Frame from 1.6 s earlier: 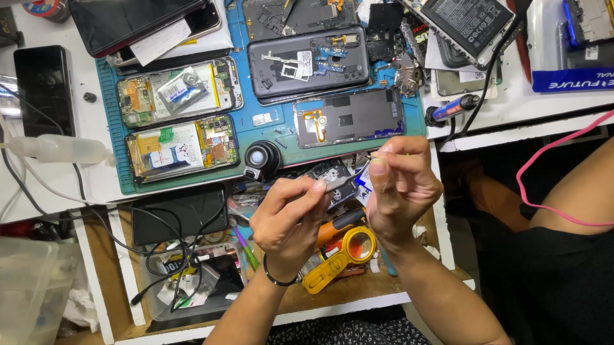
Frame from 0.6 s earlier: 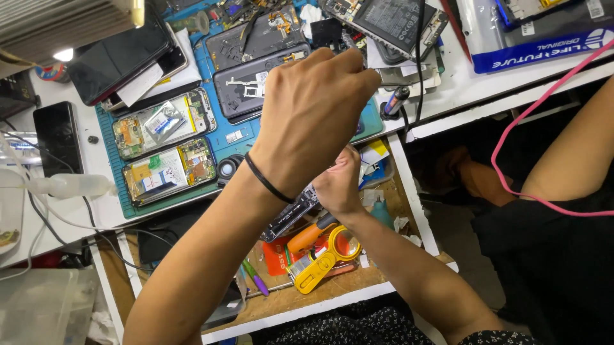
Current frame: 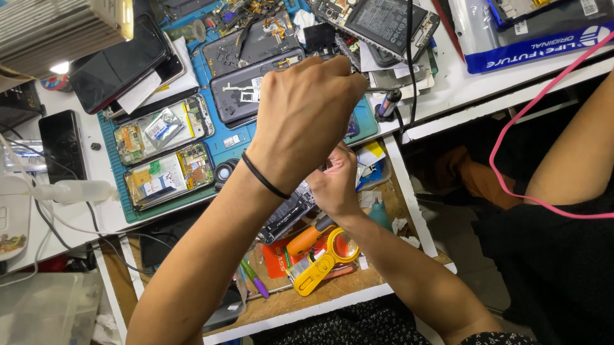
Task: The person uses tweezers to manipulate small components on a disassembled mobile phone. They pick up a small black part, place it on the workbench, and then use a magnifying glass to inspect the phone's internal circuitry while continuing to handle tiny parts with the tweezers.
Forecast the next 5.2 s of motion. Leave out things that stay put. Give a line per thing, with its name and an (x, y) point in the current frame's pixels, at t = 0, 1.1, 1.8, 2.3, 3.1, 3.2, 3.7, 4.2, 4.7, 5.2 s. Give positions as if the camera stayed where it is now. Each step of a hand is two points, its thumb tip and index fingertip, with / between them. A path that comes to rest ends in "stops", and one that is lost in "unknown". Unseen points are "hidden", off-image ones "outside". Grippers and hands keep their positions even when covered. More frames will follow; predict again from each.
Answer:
curved metal tweezers: (369, 89) (295, 118) (262, 184) (262, 184) (245, 196) (224, 229) (218, 246) (216, 242) stops
tiny phone component: hidden (299, 145) (306, 151) (304, 155) (307, 142) (307, 141) (300, 147) (285, 170) stops
left hand: (332, 91)/(334, 108) (285, 129)/(285, 121) (261, 185)/(256, 184) (259, 185)/(257, 184) (245, 217)/(251, 208) (206, 242)/(235, 209) (242, 225)/(238, 211) (246, 215)/(236, 213) stops
right hand: (305, 159)/(322, 172) (304, 145)/(306, 145) (308, 153)/(310, 148) (305, 157)/(308, 156) (307, 146)/(310, 145) (311, 147)/(314, 146) (306, 152)/(308, 152) (284, 173)/(289, 169) stops

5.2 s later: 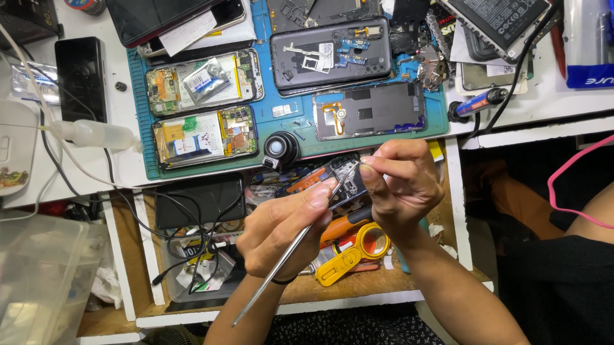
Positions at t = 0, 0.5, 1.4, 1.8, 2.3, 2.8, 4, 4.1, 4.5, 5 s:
curved metal tweezers: (300, 235) (300, 236) (300, 238) (288, 255) (294, 235) (300, 235) (301, 235) (301, 235) (283, 260) (240, 225)
tiny phone component: (361, 160) (360, 160) (360, 161) (360, 155) (360, 155) (356, 159) (356, 158) (355, 158) (353, 158) (358, 144)
left hand: (333, 211)/(328, 208) (332, 210)/(327, 209) (331, 214)/(326, 209) (303, 234)/(296, 231) (328, 208)/(320, 206) (333, 206)/(326, 206) (331, 206)/(326, 206) (331, 208)/(324, 207) (303, 238)/(294, 232) (267, 224)/(250, 206)
right hand: (361, 165)/(366, 163) (360, 166)/(365, 163) (359, 166)/(364, 164) (368, 161)/(368, 162) (359, 161)/(363, 159) (356, 164)/(361, 162) (356, 164)/(360, 160) (356, 165)/(360, 161) (359, 164)/(359, 166) (363, 148)/(363, 155)

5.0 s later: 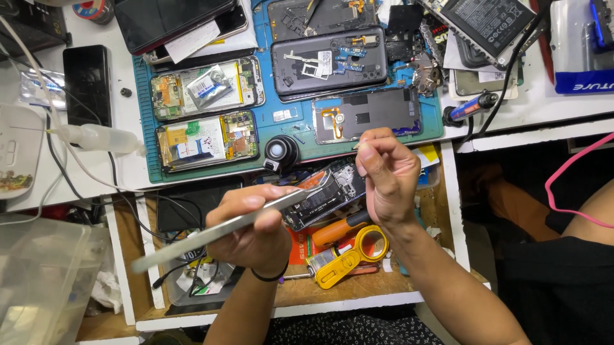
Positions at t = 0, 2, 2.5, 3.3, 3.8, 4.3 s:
curved metal tweezers: (245, 221) hidden hidden (484, 176) (553, 54) (501, 78)
tiny phone component: (357, 146) (376, 134) (376, 136) hidden hidden (378, 138)
right hand: (362, 150)/(362, 156) (379, 137)/(375, 143) (378, 138)/(374, 143) (370, 146)/(371, 155) (342, 161)/(357, 181) (379, 146)/(380, 150)

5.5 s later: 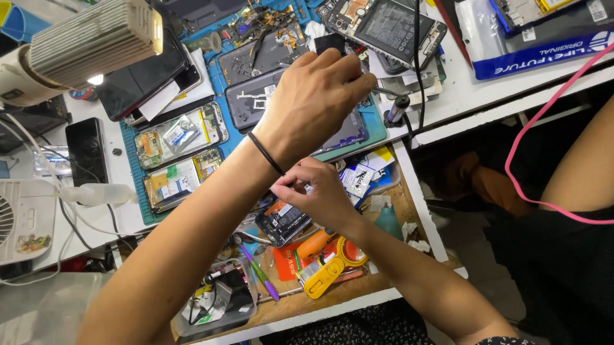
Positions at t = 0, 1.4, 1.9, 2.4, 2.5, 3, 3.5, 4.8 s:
curved metal tweezers: (376, 90) (373, 87) (294, 133) (267, 188) (263, 189) (267, 188) stops
tiny phone component: hidden hidden (311, 145) (314, 154) (314, 154) (310, 162) stops
left hand: (349, 82)/(361, 84) (344, 77)/(355, 84) (280, 147)/(286, 132) (263, 193)/(261, 191) (261, 192)/(259, 190) (264, 194)/(263, 191) stops
right hand: (275, 189)/(279, 193) (276, 186)/(277, 190) (315, 150)/(318, 151) (317, 156)/(317, 152) (316, 156)/(317, 152) (311, 164)/(314, 159) (309, 165)/(313, 162) (306, 166)/(311, 163)

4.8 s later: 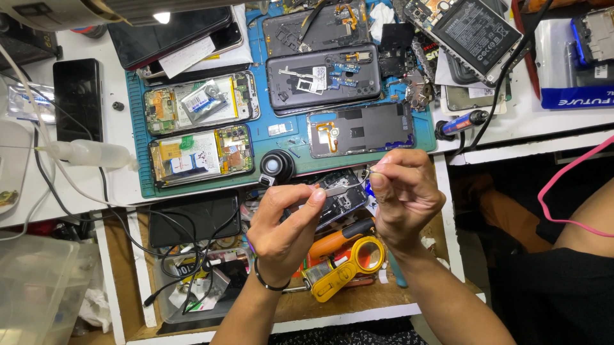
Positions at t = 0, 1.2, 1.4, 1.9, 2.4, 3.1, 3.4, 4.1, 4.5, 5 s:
curved metal tweezers: (329, 193) (322, 199) (308, 205) (305, 197) (333, 200) (319, 201) (326, 197) (335, 194) stops
tiny phone component: (369, 170) (369, 167) (368, 162) stops
left hand: (321, 194)/(328, 194) (314, 200)/(317, 203) (307, 207)/(303, 211) (305, 203)/(306, 195) (335, 203)/(333, 206) (323, 203)/(319, 203) (327, 201)/(324, 200) (333, 204)/(329, 201) stops
right hand: (370, 172)/(375, 170) (372, 172)/(375, 173) (374, 169)/(374, 170) (374, 160)/(372, 161) (377, 160)/(376, 161) (377, 160)/(375, 162) (377, 160)/(374, 161) (375, 165)/(377, 167) stops

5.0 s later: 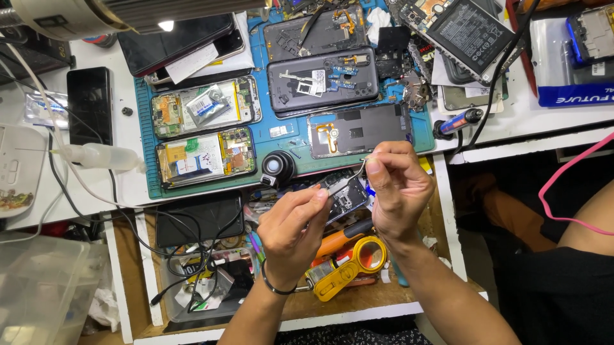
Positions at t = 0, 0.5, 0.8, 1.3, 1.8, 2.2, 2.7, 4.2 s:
curved metal tweezers: (332, 191) (330, 190) (330, 190) (325, 195) (317, 201) (309, 203) (302, 207) hidden
tiny phone component: (366, 157) (366, 157) (366, 157) (367, 156) (371, 152) (374, 148) (377, 143) hidden
left hand: (329, 200)/(325, 196) (328, 200)/(325, 196) (327, 200)/(324, 196) (323, 202)/(318, 198) (319, 208)/(312, 206) (312, 213)/(302, 210) (312, 203)/(299, 196) (421, 108)/(433, 129)
right hand: (371, 162)/(372, 164) (371, 163)/(373, 164) (370, 163)/(373, 164) (372, 162)/(373, 164) (377, 158)/(376, 164) (381, 153)/(379, 158) (386, 146)/(380, 144) (372, 156)/(369, 147)

